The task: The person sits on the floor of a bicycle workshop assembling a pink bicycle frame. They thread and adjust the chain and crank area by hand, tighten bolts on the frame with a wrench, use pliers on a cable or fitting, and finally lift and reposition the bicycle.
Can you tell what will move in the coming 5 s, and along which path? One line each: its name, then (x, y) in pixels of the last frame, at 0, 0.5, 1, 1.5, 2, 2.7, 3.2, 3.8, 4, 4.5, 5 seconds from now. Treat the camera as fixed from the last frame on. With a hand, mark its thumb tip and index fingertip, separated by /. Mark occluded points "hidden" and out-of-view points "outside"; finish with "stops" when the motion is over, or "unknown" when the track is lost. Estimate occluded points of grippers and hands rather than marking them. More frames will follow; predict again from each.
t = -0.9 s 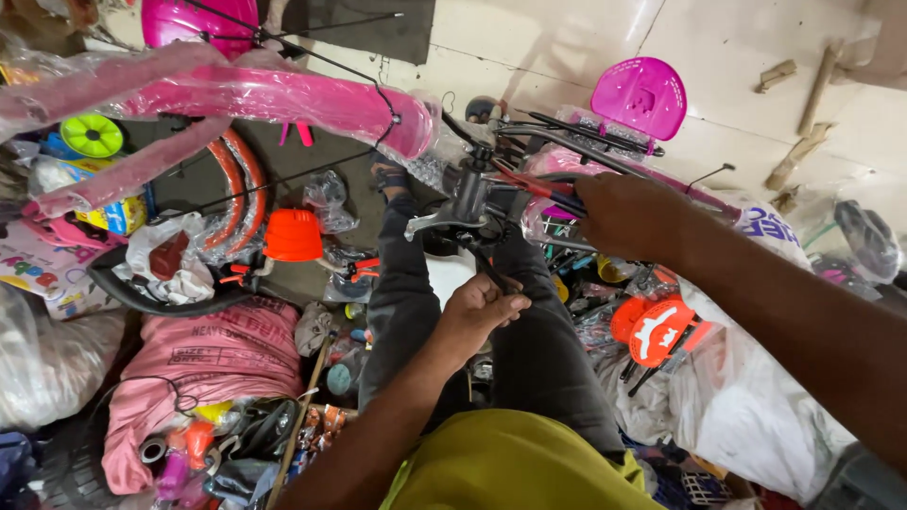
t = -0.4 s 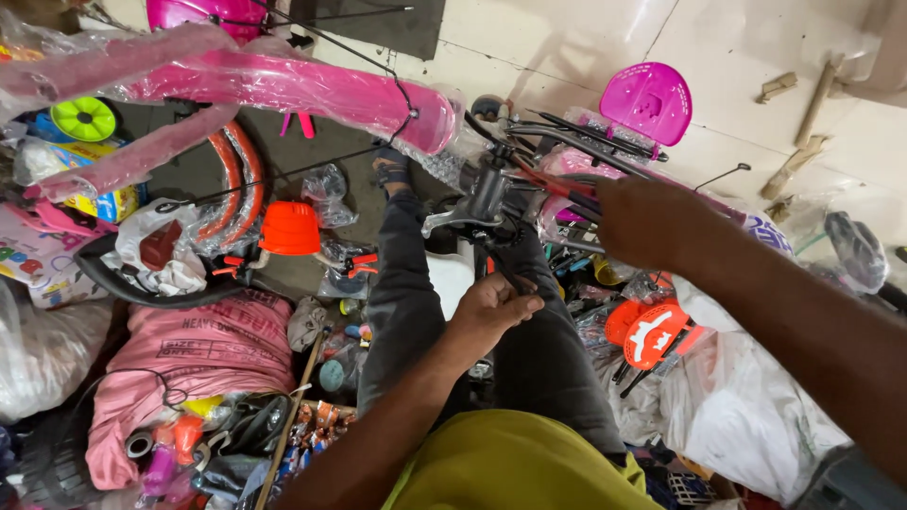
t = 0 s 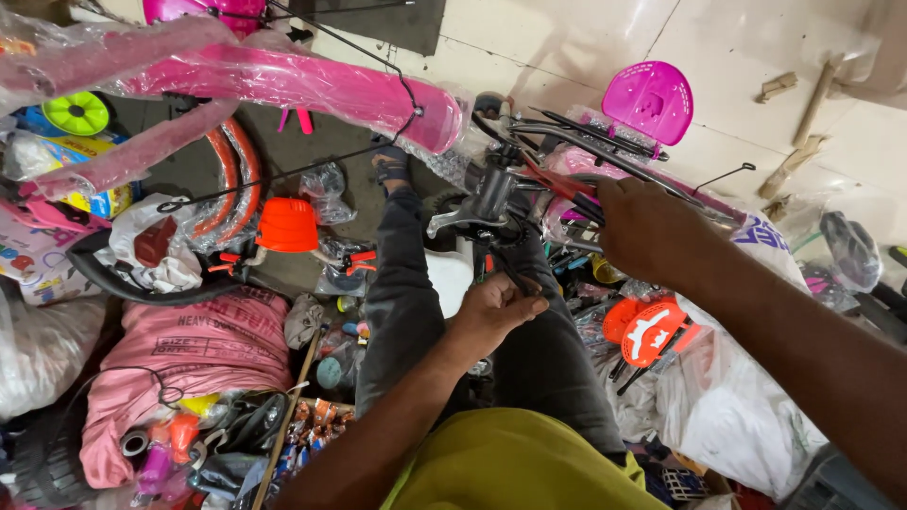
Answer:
pink and grey bicycle frame: (492, 187) (493, 186) (497, 184) (494, 185) (488, 175) (478, 162) (492, 166) (473, 179) (467, 173) (488, 144) (495, 140)
red-handled pliers: (563, 188) (562, 191) (565, 190) (613, 153) (639, 250) (566, 298) (593, 286) hidden hidden hidden hidden
left hand: (543, 303)/(538, 296) (544, 298)/(534, 296) (546, 301)/(531, 298) (514, 271)/(526, 282) (517, 252)/(525, 259) (484, 209)/(482, 208) (427, 231)/(415, 216) (438, 201)/(437, 182) (444, 201)/(443, 185) (455, 209)/(451, 208) (468, 207)/(459, 204)
right hand: (611, 226)/(604, 195) (609, 230)/(603, 204) (611, 233)/(612, 210) (662, 213)/(660, 190) (659, 297)/(659, 270) (610, 341)/(605, 325) (609, 326)/(611, 313) (573, 293)/(569, 284) (561, 293)/(556, 285) (558, 128)/(565, 108) (540, 98)/(544, 92)

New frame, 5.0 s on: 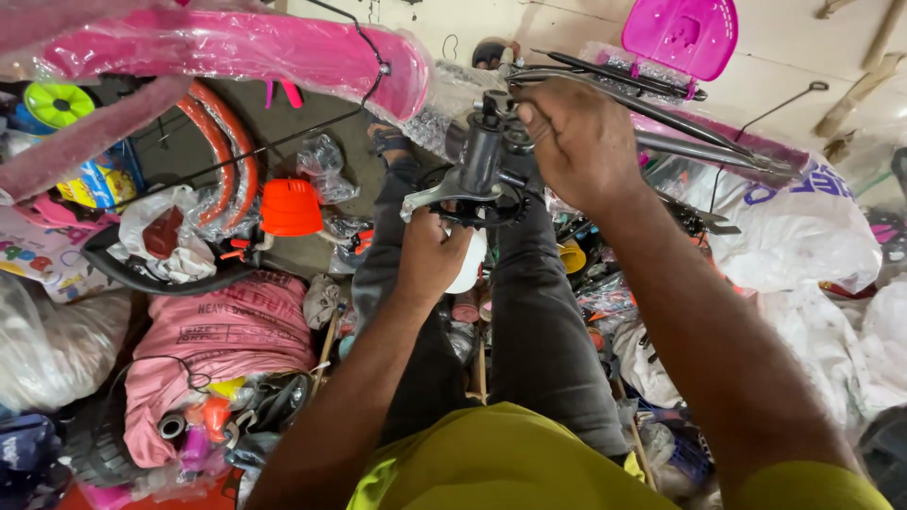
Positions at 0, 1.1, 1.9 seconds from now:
pink and grey bicycle frame: (482, 156) (501, 125) (397, 79)
left hand: (465, 225)/(456, 223) (469, 185)/(472, 187) (400, 141)/(420, 122)
right hand: (523, 111)/(527, 103) (578, 63)/(566, 55) (448, 221)/(447, 209)

